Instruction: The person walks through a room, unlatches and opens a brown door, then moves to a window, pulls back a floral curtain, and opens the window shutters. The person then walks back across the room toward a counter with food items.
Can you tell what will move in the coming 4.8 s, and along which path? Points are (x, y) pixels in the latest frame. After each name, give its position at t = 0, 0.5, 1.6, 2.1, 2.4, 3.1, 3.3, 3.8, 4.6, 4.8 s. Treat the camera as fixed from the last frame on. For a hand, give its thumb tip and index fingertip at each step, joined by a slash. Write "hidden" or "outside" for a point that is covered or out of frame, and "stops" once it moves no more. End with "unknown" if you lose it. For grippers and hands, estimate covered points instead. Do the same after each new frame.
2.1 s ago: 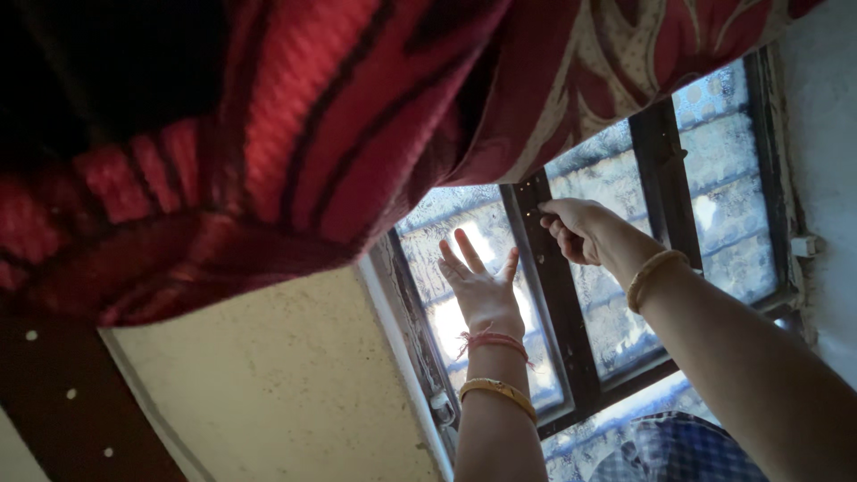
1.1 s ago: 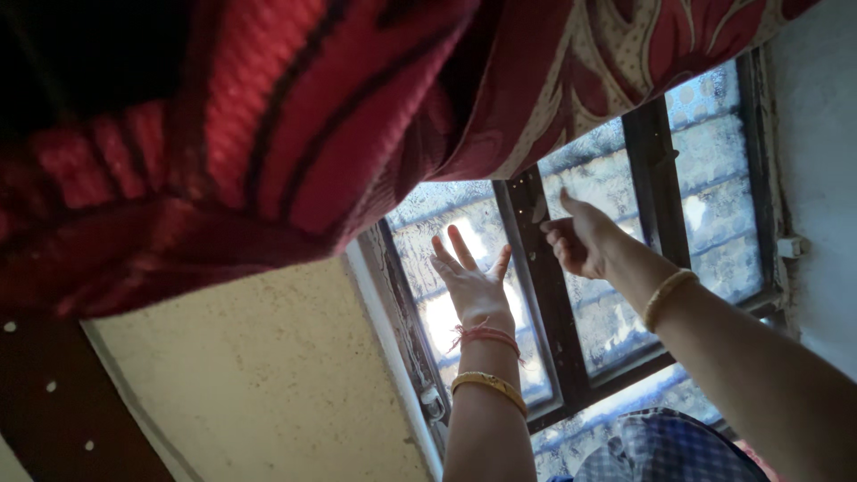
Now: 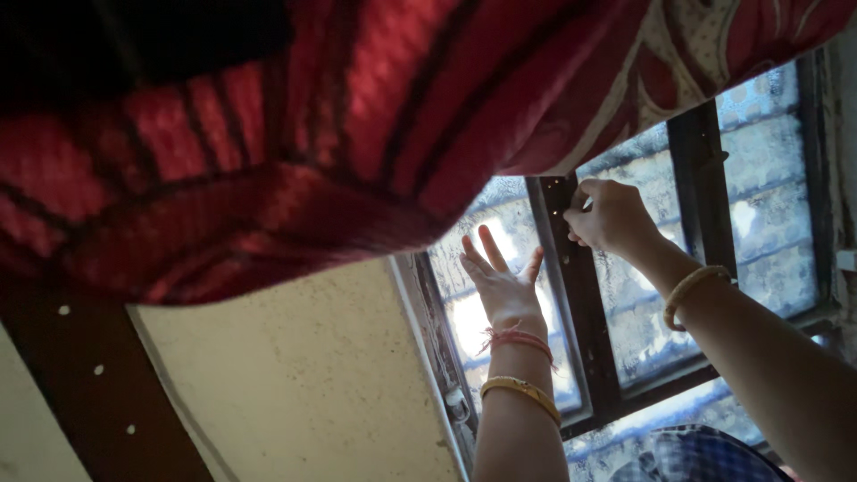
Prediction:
dark-framed frosted window shutter: (487, 254) (487, 254) (487, 254) (500, 252) (497, 250) (514, 257) (535, 255) (574, 250) (570, 261) (580, 271)
left hand: (498, 306)/(536, 245) (495, 303)/(537, 244) (515, 301)/(541, 247) (527, 317)/(547, 252) (527, 313)/(548, 251) (530, 322)/(556, 268) (553, 319)/(564, 266) (619, 248)/(592, 269) (624, 263)/(597, 282) (628, 270)/(601, 283)
right hand: (566, 216)/(574, 215) (570, 214)/(575, 208) (557, 268)/(575, 260) (563, 270)/(579, 259) (563, 269)/(576, 253) (570, 277)/(587, 256) (577, 281)/(591, 267) (598, 295)/(606, 250) (601, 320)/(616, 267) (602, 335)/(620, 280)

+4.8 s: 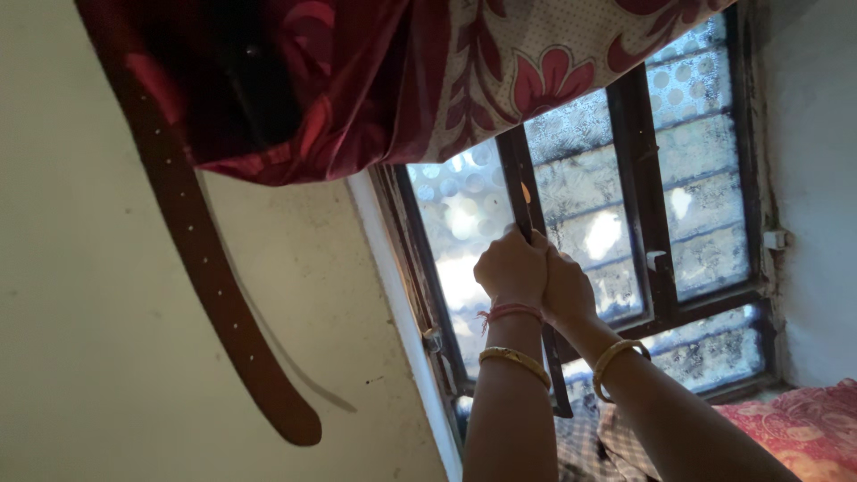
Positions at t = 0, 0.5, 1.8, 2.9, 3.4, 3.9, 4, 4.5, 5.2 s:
dark-framed frosted window shutter: (465, 218) (463, 221) (462, 212) (446, 226) (446, 227) (451, 227) (447, 227) (436, 255) (412, 256)
left hand: (534, 230)/(522, 241) (530, 245)/(514, 251) (534, 293)/(515, 299) (523, 328)/(494, 328) (529, 330)/(492, 331) (533, 335)/(497, 341) (532, 336)/(498, 343) (492, 360)/(453, 323) (458, 378)/(437, 308)
right hand: (526, 280)/(543, 241) (518, 297)/(541, 265) (527, 361)/(544, 344) (507, 377)/(527, 350) (507, 381)/(524, 361) (514, 379)/(526, 343) (514, 388)/(527, 344) (476, 381)/(499, 370) outside/(484, 391)

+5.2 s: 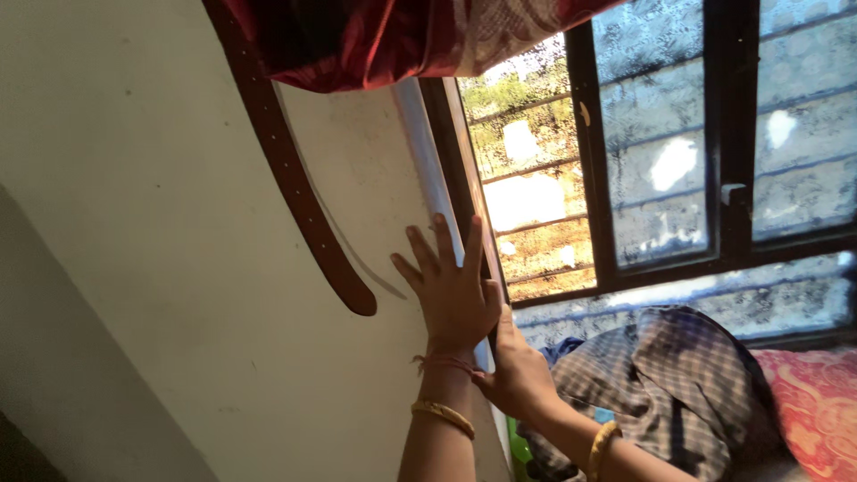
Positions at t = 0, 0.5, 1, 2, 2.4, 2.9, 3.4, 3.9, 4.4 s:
left hand: (490, 281)/(474, 218) (498, 276)/(482, 222) (479, 275)/(478, 235) (486, 269)/(483, 238) (487, 266)/(487, 231) (487, 268)/(484, 231) (499, 278)/(488, 254) (559, 246)/(542, 223) (557, 205)/(558, 159)
right hand: (475, 372)/(516, 298) (476, 380)/(495, 302) (481, 390)/(491, 315) (656, 373)/(642, 326) (623, 280)/(617, 250) (621, 202)/(624, 182) (596, 172)/(608, 156) (586, 175)/(609, 189) (591, 179)/(608, 182)

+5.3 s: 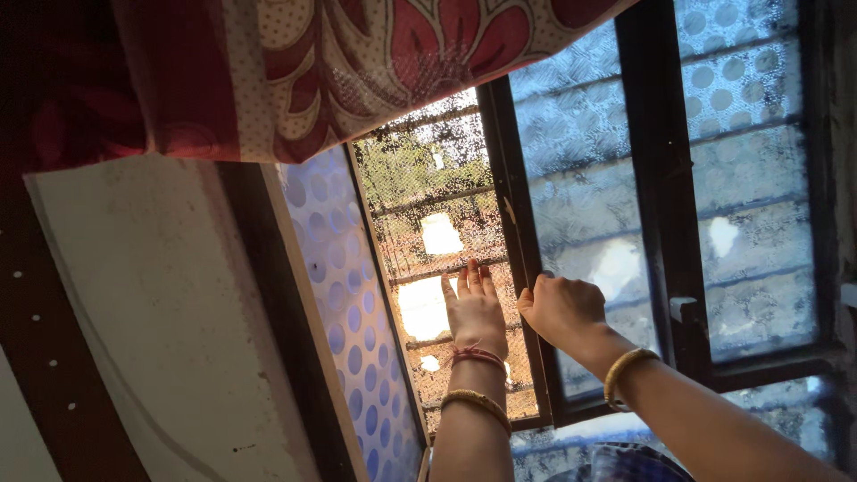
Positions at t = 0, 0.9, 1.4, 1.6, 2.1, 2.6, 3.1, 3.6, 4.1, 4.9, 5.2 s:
dark-framed frosted window shutter: (584, 201) (584, 204) (592, 203) (599, 196) (621, 196) (617, 199) (619, 195) (610, 191) stops
left hand: (490, 319)/(485, 268) (480, 316)/(484, 268) (492, 308)/(486, 270) (493, 307)/(487, 269) (519, 293)/(499, 294) (596, 240)/(575, 231) (598, 240)/(563, 222) (588, 245)/(573, 246) (584, 250)/(579, 249) stops
right hand: (526, 289)/(546, 298) (536, 303)/(556, 313) (553, 320)/(569, 328) (563, 323)/(579, 332) (582, 326)/(593, 333) (587, 344)/(593, 342) (658, 308)/(667, 304) (683, 179)/(688, 198) (673, 171)/(678, 192) (671, 173)/(691, 188) (678, 181)/(683, 186)

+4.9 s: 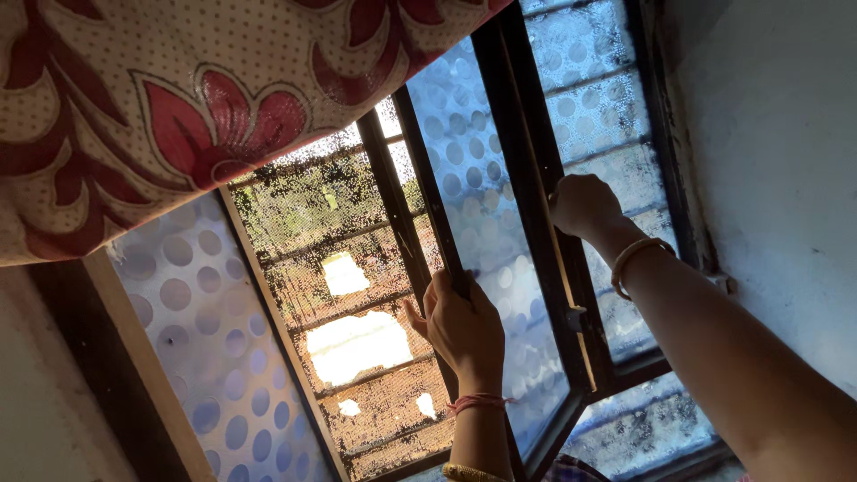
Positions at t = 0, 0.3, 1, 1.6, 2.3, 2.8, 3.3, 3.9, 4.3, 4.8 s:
dark-framed frosted window shutter: (609, 174) (609, 174) (612, 172) (617, 172) (609, 169) (614, 175) (612, 172) (652, 161) (655, 155) (680, 155)
left hand: (470, 281)/(462, 276) (466, 279)/(460, 277) (464, 278)/(461, 277) (461, 277)/(464, 280) (460, 271)/(454, 271) (460, 274)/(458, 272) (461, 275)/(455, 272) (476, 276)/(469, 276) (472, 274)/(466, 279) (564, 257)/(538, 213)
right hand: (550, 195)/(569, 206) (556, 202)/(562, 204) (555, 206)/(570, 217) (572, 224)/(592, 246) (569, 232)/(587, 256) (567, 233)/(584, 246) (577, 236)/(588, 257) (635, 238)/(653, 258) (636, 238)/(658, 274) (668, 242)/(680, 254)

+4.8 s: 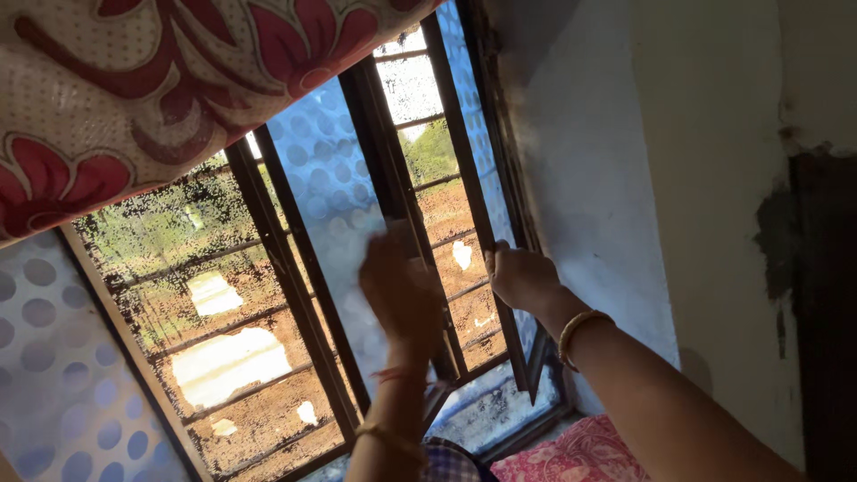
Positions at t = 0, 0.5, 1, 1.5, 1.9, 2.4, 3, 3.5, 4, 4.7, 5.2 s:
dark-framed frosted window shutter: (490, 187) (495, 183) (510, 173) (527, 164) (548, 149) (562, 142) (571, 149) (581, 147) (576, 156) (580, 172) (580, 172)
left hand: (406, 270)/(382, 234) (503, 215)/(471, 174) (511, 229)/(495, 173) (542, 223)/(523, 161) (582, 223)/(567, 155) (609, 219)/(593, 145) (616, 212)/(612, 148) (657, 199)/(619, 145) (631, 233)/(625, 184) (352, 326)/(350, 255) (377, 361)/(303, 339)
right hand: (491, 253)/(503, 262) (498, 286)/(506, 267) (522, 279)/(530, 276) (553, 262)/(578, 202) (591, 247)/(678, 180) (614, 243)/(678, 183) (633, 235)/(676, 184) (638, 236)/(675, 184) (647, 234)/(672, 186) (567, 313)/(561, 267) (437, 342)/(449, 305)

